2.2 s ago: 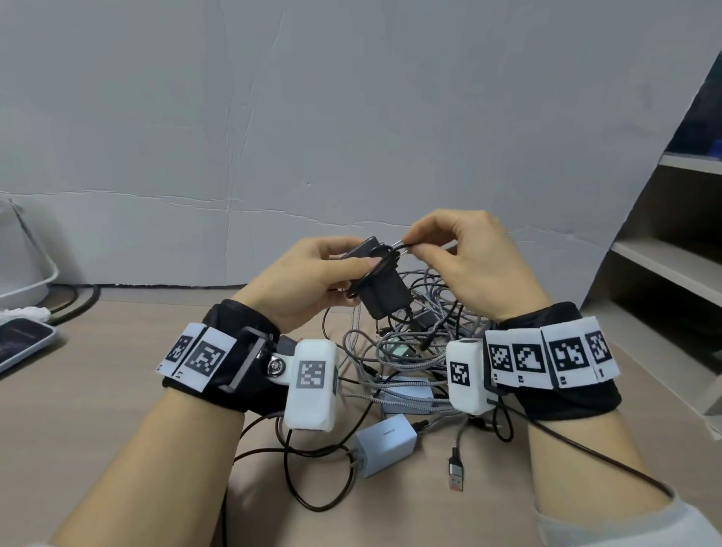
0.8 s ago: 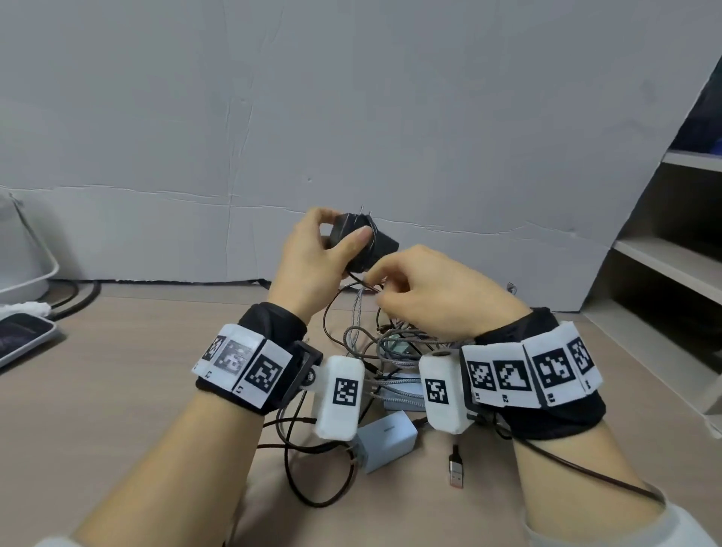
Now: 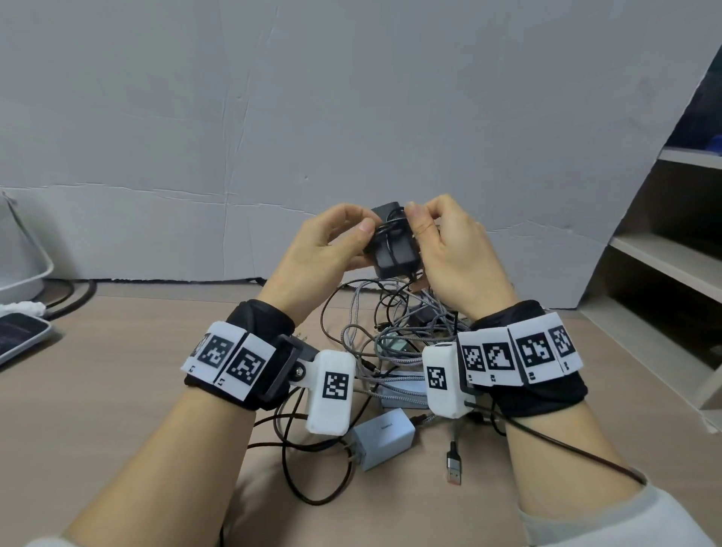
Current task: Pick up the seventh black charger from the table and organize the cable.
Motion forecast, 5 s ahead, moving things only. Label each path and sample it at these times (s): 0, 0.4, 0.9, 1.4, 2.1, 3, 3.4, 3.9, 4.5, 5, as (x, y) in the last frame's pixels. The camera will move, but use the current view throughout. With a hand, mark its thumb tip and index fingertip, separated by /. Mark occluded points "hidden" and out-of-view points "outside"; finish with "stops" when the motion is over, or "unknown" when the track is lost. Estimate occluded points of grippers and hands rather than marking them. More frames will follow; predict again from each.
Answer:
black charger with wrapped cable: (394, 241) (388, 248) (406, 254) (395, 268) (393, 271) (383, 258) (384, 251) (374, 254) (369, 244) (397, 267)
left hand: (370, 227)/(378, 231) (379, 249)/(370, 249) (382, 236)/(382, 253) (386, 261)/(382, 263) (386, 257)/(377, 262) (370, 235)/(366, 243) (373, 232)/(365, 241) (374, 234)/(357, 240) (366, 227)/(343, 213) (377, 237)/(386, 241)
right hand: (408, 201)/(417, 228) (403, 207)/(411, 232) (412, 203)/(420, 227) (406, 223)/(412, 237) (398, 216)/(397, 226) (393, 243)/(388, 211) (368, 262)/(403, 242) (395, 254)/(392, 244) (405, 220)/(414, 228) (421, 207)/(425, 208)

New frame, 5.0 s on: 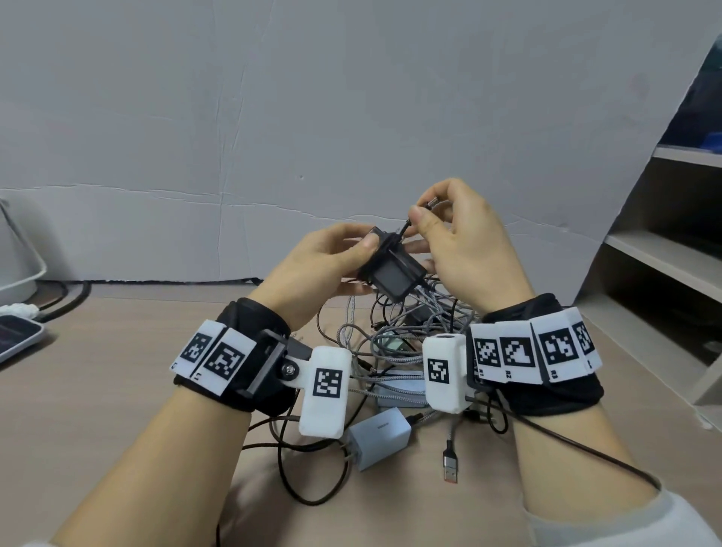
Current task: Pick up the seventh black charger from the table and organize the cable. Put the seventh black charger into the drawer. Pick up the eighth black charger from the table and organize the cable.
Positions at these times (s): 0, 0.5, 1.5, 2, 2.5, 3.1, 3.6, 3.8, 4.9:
black charger with wrapped cable: (391, 266) (398, 291) (498, 313) outside outside outside outside outside hidden
left hand: (371, 236)/(381, 240) (381, 283)/(396, 258) (486, 284)/(499, 307) outside outside outside outside outside (395, 340)/(384, 340)
right hand: (415, 206)/(419, 207) (404, 208)/(413, 224) (478, 319)/(476, 295) outside outside outside outside outside (506, 378)/(492, 364)

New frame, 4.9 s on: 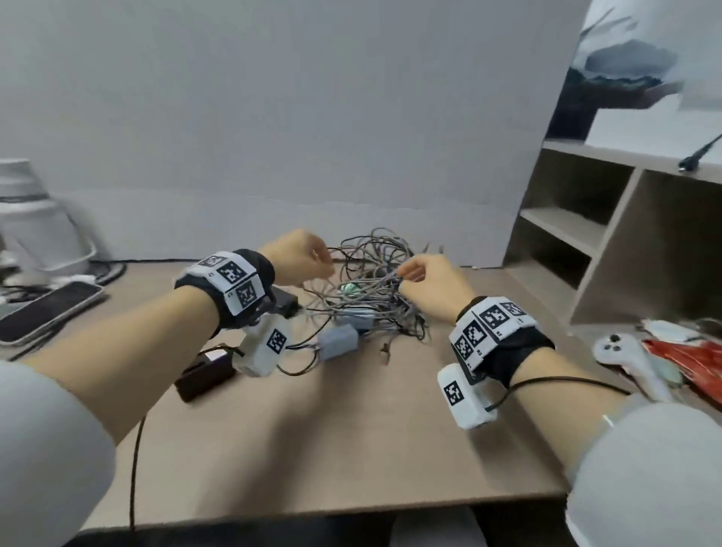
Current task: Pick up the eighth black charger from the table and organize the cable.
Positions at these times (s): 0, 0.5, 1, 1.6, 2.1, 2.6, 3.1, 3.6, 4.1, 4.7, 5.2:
tangled bundle of cables and chargers: (370, 284) (371, 274) (352, 263) (375, 225) (384, 232) (396, 238) (394, 251) (389, 245) (391, 230) (379, 200) (374, 230)
left hand: (336, 268)/(330, 270) (315, 322)/(335, 295) (335, 260)/(331, 258) (357, 179)/(358, 136) (347, 182)/(348, 187) (361, 205)/(346, 217) (310, 222)/(299, 232) (327, 163)/(352, 160) (350, 286)/(352, 269) (402, 258)/(413, 244) (353, 220)/(347, 222)
right hand: (400, 286)/(394, 280) (353, 324)/(343, 280) (341, 285)/(349, 263) (375, 153)/(381, 156) (381, 166)/(388, 162) (396, 174)/(397, 171) (399, 198)/(405, 190) (398, 194)/(404, 186) (403, 161)/(417, 144) (378, 91)/(386, 78) (400, 147)/(414, 157)

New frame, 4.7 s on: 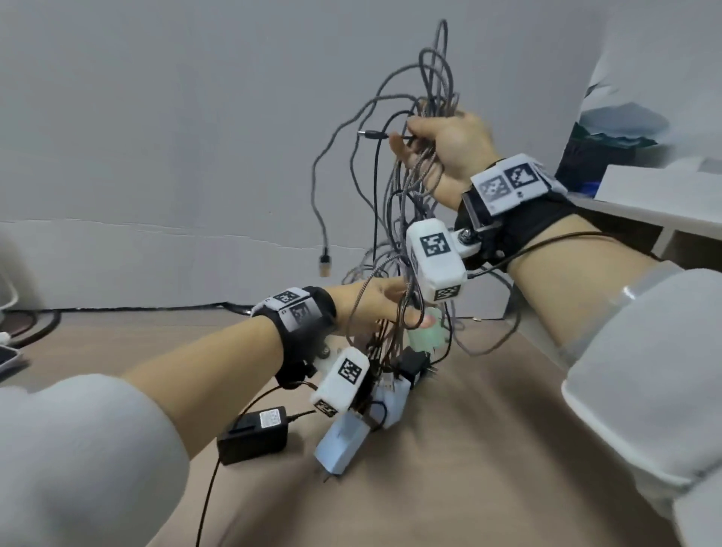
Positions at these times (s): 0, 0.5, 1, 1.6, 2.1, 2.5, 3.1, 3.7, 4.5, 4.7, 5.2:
black charger with thin black cable: hidden hidden hidden hidden (417, 360) (406, 344) (392, 344) (387, 361) (365, 311) (376, 303) (352, 276)
tangled bundle of cables and chargers: (400, 254) (390, 288) (360, 277) (365, 282) (372, 279) (374, 272) (390, 286) (389, 286) (389, 291) (390, 307) (381, 313)
left hand: (429, 327)/(436, 306) (366, 276)/(361, 280) (338, 236)/(345, 240) (368, 245)/(399, 250) (322, 262)/(331, 260) (320, 258)/(317, 256) (412, 260)/(406, 251) (392, 283)/(386, 285) (355, 228)/(351, 230) (362, 224)/(367, 229) (338, 208)/(343, 211)
right hand: (405, 130)/(415, 116) (423, 194)/(434, 204) (412, 289)/(409, 296) (369, 268)/(364, 267) (408, 269)/(412, 271) (422, 241)/(426, 235) (414, 232)/(412, 230) (399, 263)/(396, 254) (439, 200)/(442, 215) (375, 225)/(373, 193) (393, 255)/(391, 245)

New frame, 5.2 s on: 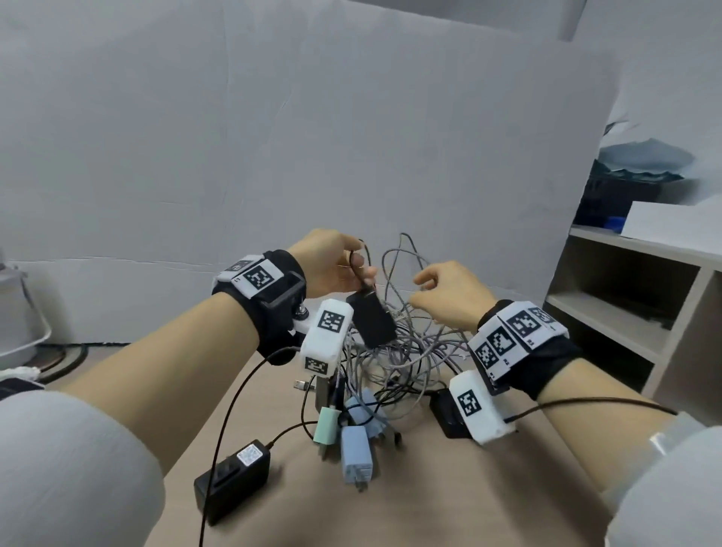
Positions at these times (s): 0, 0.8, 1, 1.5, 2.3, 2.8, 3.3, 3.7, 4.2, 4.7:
black charger with thin black cable: (371, 317) (325, 270) (307, 284) (367, 304) (349, 305) (338, 253) (358, 342) (361, 370) (375, 355) (343, 325)
tangled bundle of cables and chargers: (400, 355) (382, 372) (390, 373) (413, 355) (397, 370) (380, 380) (409, 372) (417, 379) (422, 383) (403, 380)
left hand: (358, 249)/(362, 252) (341, 177)/(338, 193) (338, 201)/(330, 215) (420, 235)/(404, 250) (366, 224)/(368, 231) (335, 160)/(324, 159) (426, 296)/(412, 290) (413, 334)/(414, 321) (438, 308)/(427, 302) (386, 269)/(380, 284)
right hand: (412, 295)/(410, 284) (397, 326)/(397, 332) (418, 299)/(414, 312) (398, 257)/(405, 276) (389, 276)/(385, 268) (384, 297)/(398, 316) (425, 267)/(421, 283) (417, 264)/(419, 289) (431, 263)/(429, 276) (406, 288)/(405, 278)

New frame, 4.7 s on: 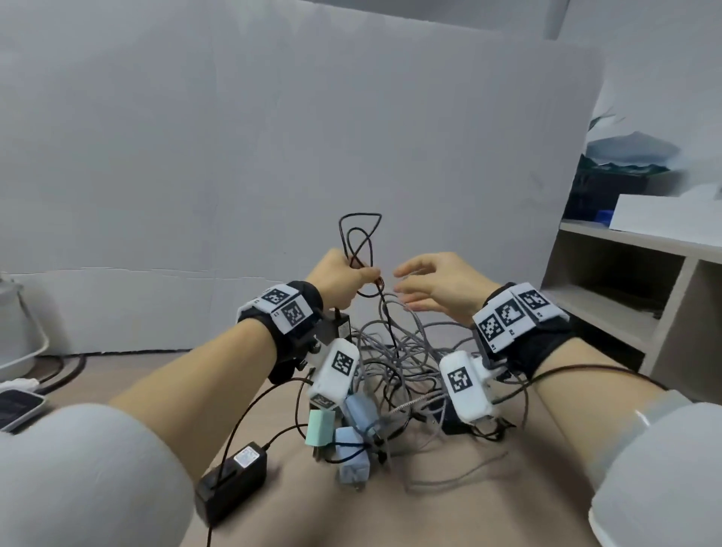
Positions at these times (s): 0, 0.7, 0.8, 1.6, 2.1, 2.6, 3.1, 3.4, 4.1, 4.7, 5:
black charger with thin black cable: (336, 326) (328, 311) (322, 312) (323, 297) (305, 312) (331, 357) (329, 353) (327, 350) (349, 306) (342, 298) (341, 294)
tangled bundle of cables and chargers: (397, 378) (381, 372) (375, 372) (363, 385) (372, 367) (384, 375) (402, 393) (394, 394) stops
left hand: (377, 269)/(372, 285) (368, 244)/(367, 258) (366, 247)/(364, 261) (373, 218)/(372, 242) (349, 240)/(349, 263) (391, 303)/(377, 308) (390, 367)/(379, 367) (383, 301)/(371, 311) (382, 236)/(394, 253) (380, 210)/(380, 231) (370, 218)/(372, 228)
right hand: (397, 288)/(395, 277) (380, 287)/(369, 290) (370, 307)/(362, 303) (355, 325)/(356, 327) (402, 298)/(405, 315) (391, 280)/(397, 292) (402, 272)/(412, 290) (430, 259)/(426, 273) (493, 278)/(493, 278) (413, 241)/(407, 247) (437, 222)/(459, 202)

